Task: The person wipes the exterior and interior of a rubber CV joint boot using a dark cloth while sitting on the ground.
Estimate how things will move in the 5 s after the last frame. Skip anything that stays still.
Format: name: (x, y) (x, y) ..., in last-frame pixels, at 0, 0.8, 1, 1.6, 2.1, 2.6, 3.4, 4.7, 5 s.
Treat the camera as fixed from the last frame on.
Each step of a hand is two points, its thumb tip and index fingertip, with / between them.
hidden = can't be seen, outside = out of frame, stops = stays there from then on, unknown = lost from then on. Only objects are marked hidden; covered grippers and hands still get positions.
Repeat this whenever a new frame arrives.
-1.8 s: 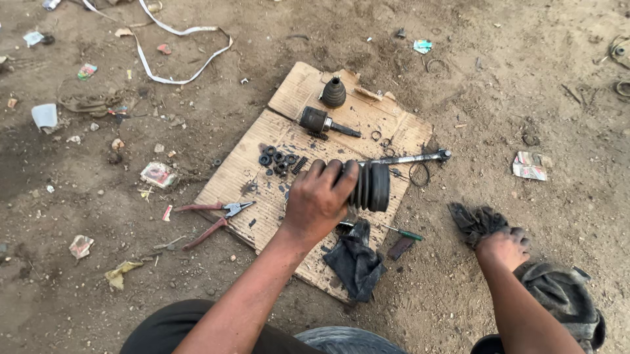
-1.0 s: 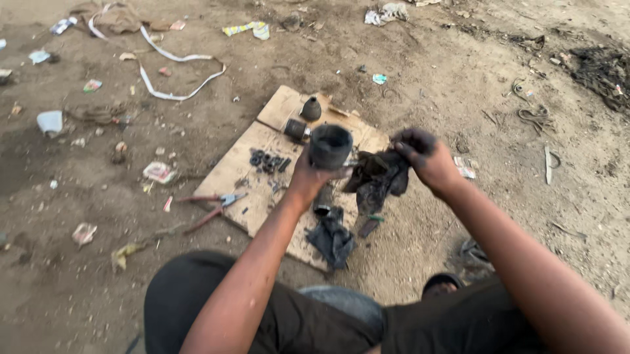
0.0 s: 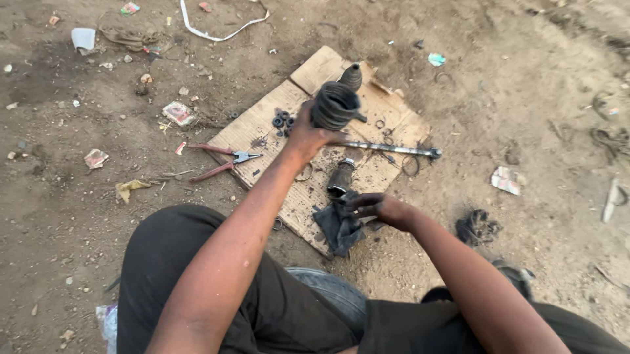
large ribbed black rubber CV boot: (335, 106) (331, 136) (326, 130) (308, 112) (302, 111) (329, 71) (366, 107) (384, 124) (382, 126)
dark grey wiping cloth: (340, 226) (380, 190) (366, 163) (353, 138) (339, 142) (359, 130) (397, 150) (407, 152) (405, 151)
left hand: (351, 139)/(326, 100) (357, 150)/(342, 139) (353, 142)/(341, 135) (332, 113)/(333, 110) (315, 108)/(326, 121) (344, 82)/(347, 98) (370, 135)/(358, 120) (392, 147)/(374, 112) (388, 136)/(376, 106)
right hand: (360, 211)/(349, 206) (412, 148)/(406, 147) (387, 141)/(372, 143) (371, 134)/(343, 128) (336, 163)/(326, 158) (416, 125)/(377, 112) (425, 127)/(420, 121) (411, 118)/(416, 117) (442, 108)/(437, 112)

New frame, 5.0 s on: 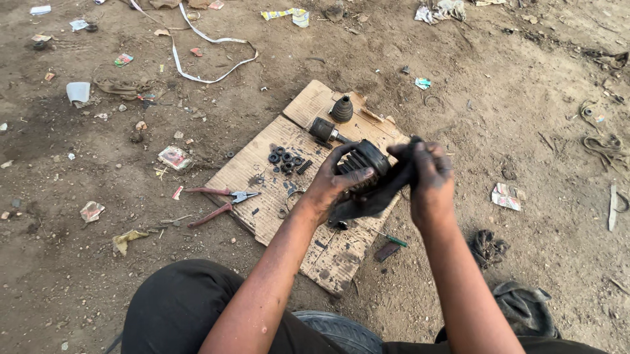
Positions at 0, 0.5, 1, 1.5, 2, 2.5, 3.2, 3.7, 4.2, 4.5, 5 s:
dark grey wiping cloth: (384, 192) (390, 218) (370, 208) (368, 212) (386, 213) (369, 210) (363, 220) (364, 218) (356, 221) (372, 207) (372, 202)
left hand: (367, 177)/(356, 145) (368, 184)/(349, 132) (368, 190)/(345, 142) (364, 185)/(336, 143) (374, 188)/(345, 155) (371, 191)/(346, 162) (371, 194)/(346, 173) (375, 193)/(347, 181) (380, 178)/(363, 159) (381, 173)/(364, 155) (377, 180)/(356, 174)
right hand: (418, 149)/(413, 152) (392, 163)/(399, 149) (374, 175)/(373, 159) (377, 165)/(380, 162) (384, 163)/(385, 159) (373, 175)/(372, 162) (375, 178)/(372, 168) (377, 177)/(377, 172) (360, 202)/(363, 201) (394, 166)/(399, 154) (381, 169)/(378, 154)

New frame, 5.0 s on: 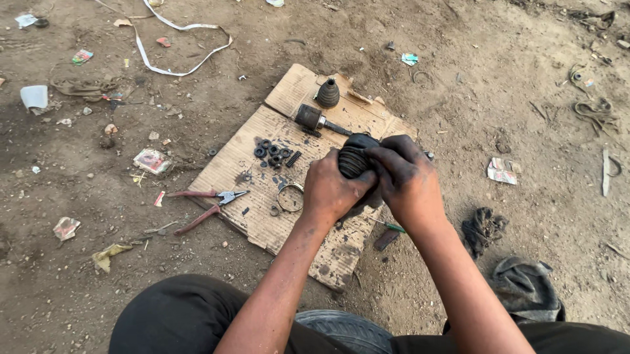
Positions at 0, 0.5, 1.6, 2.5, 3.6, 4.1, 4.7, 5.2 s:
large ribbed black rubber CV boot: (356, 157) (358, 158) (367, 157) (354, 153) (362, 148) (356, 144) (360, 148) (359, 150)
dark grey wiping cloth: (368, 201) (371, 204) (366, 210) (361, 209) (360, 220) (362, 208) (376, 197) (361, 200)
left hand: (372, 176)/(349, 171) (377, 179)/(345, 162) (385, 183)/(368, 163) (370, 178)/(347, 163) (378, 167)/(372, 163) (371, 165)/(358, 155) (379, 171)/(349, 152) (377, 175)/(348, 156)
right hand: (375, 165)/(371, 150) (374, 161)/(383, 152) (381, 154)/(409, 138) (379, 167)/(375, 152) (385, 182)/(385, 155) (378, 169)/(372, 145) (395, 148)/(387, 134) (389, 166)/(380, 151)

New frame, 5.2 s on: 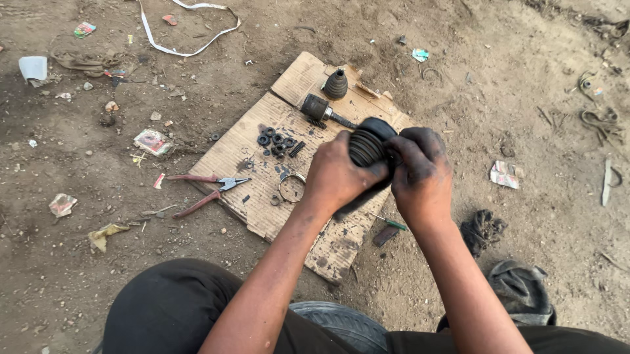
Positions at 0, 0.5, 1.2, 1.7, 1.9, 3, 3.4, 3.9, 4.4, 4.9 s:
large ribbed black rubber CV boot: (369, 144) (378, 137) (374, 147) (373, 148) (374, 151) (384, 138) (370, 127) (370, 134) (375, 148) (384, 143)
dark grey wiping cloth: (369, 195) (396, 193) (358, 195) (353, 215) (350, 202) (357, 197) (371, 208) (373, 183) (363, 201) (371, 207)
left hand: (387, 170)/(357, 149) (379, 147)/(381, 154) (383, 166)/(372, 166) (377, 184)/(359, 156) (372, 191)/(356, 167) (391, 180)/(370, 150) (382, 164)/(373, 141) (379, 168)/(361, 148) (370, 187)/(356, 152) (381, 182)/(366, 148)
right hand: (400, 161)/(392, 145) (416, 144)/(428, 139) (396, 164)/(401, 143) (387, 168)/(391, 155) (389, 168)/(394, 156) (402, 149)/(409, 140) (400, 150)/(403, 141) (391, 150)/(394, 139) (395, 164)/(394, 143) (404, 162)/(406, 150)

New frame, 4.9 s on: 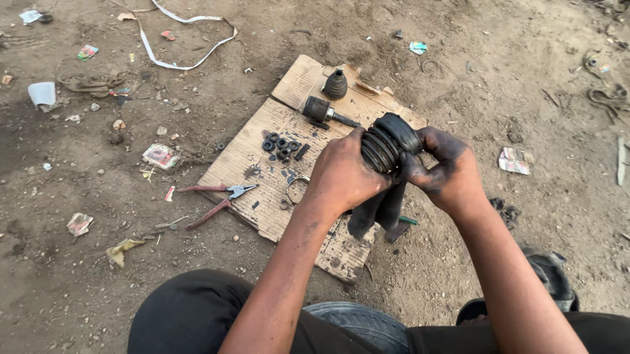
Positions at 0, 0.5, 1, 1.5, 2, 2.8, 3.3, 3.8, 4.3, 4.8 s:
large ribbed black rubber CV boot: (388, 144) (391, 151) (401, 162) (393, 144) (369, 133) (371, 152) (340, 125) (360, 147) (356, 153) (356, 154)
dark grey wiping cloth: (378, 207) (374, 214) (395, 219) (384, 212) (372, 195) (377, 195) (359, 227) (395, 185) (366, 204) (359, 209)
left hand: (387, 182)/(369, 149) (385, 188)/(365, 147) (390, 191)/(377, 156) (397, 177)/(375, 152) (378, 166)/(354, 139) (367, 175)/(350, 155) (346, 157)/(325, 141) (353, 173)/(336, 153) (358, 178)/(339, 160) (363, 174)/(341, 164)
right hand: (408, 161)/(409, 149) (408, 162)/(413, 159) (407, 144)/(406, 143) (407, 155)/(420, 149) (406, 159)/(410, 145) (386, 159)/(381, 141) (387, 167)/(385, 160) (414, 141)/(412, 132) (383, 152)/(385, 142) (373, 156)/(380, 143)

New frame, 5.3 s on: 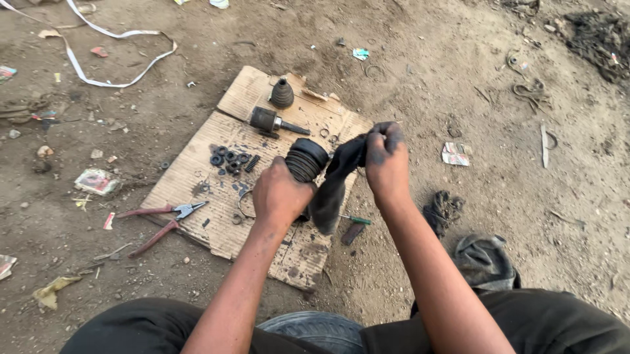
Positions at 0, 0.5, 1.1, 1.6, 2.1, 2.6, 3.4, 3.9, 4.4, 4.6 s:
large ribbed black rubber CV boot: (305, 160) (309, 162) (316, 169) (317, 168) (307, 171) (320, 175) (319, 163) stops
dark grey wiping cloth: (334, 183) (326, 179) (320, 207) (325, 203) (311, 213) (323, 204) (317, 209) (319, 191) (321, 198) (314, 205)
left hand: (305, 188)/(285, 174) (307, 187)/(286, 171) (306, 196)/(294, 174) (301, 188)/(295, 169) (297, 193)/(289, 178) (305, 191)/(300, 171) (302, 177)/(300, 159) (292, 165)/(296, 144) stops
right hand: (375, 133)/(370, 134) (335, 154)/(333, 135) (330, 175)/(332, 165) (329, 174)/(334, 170) (318, 181)/(314, 171) (326, 161)/(328, 172) (332, 148)/(330, 160) (340, 155)/(336, 159) (355, 140)/(351, 137) (339, 166)/(318, 143)

